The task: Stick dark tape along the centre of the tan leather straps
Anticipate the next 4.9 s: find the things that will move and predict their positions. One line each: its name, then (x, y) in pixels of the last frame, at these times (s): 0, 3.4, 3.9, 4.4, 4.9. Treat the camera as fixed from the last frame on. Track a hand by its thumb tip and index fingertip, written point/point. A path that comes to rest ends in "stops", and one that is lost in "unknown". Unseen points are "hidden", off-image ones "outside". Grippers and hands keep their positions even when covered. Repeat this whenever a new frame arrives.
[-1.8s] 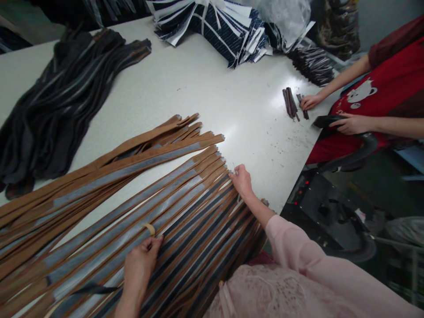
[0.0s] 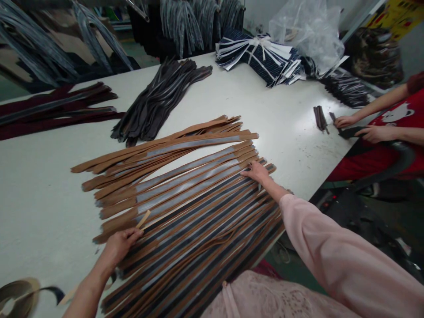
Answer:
dark tape strip: (179, 207) (98, 259) (102, 261) (95, 262) (118, 246)
yellow tape backing paper strip: (144, 219) hidden hidden outside outside
small metal thread snips: (250, 165) (170, 211) (168, 212) (166, 215) (164, 215)
right hand: (242, 173)/(251, 168) (170, 216)/(174, 214) (161, 225)/(170, 218) (159, 226)/(169, 217) (157, 226)/(167, 217)

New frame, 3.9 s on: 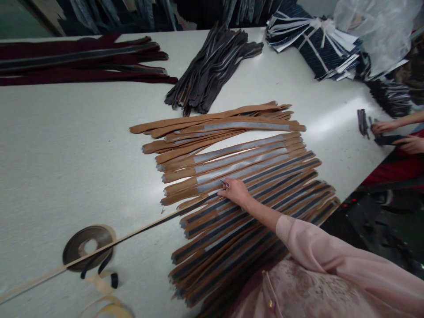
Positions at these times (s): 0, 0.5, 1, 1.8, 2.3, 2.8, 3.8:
dark tape strip: (169, 217) (170, 216) (187, 206) (174, 213) (163, 222) (144, 233) hidden
small metal thread snips: (225, 184) (222, 185) (222, 185) (222, 185) (191, 199) (190, 202) (183, 217)
right hand: (219, 193)/(225, 189) (218, 195)/(224, 188) (219, 194)/(224, 188) (218, 194)/(224, 189) (191, 207)/(195, 202) (192, 208)/(193, 201) (189, 221)/(190, 216)

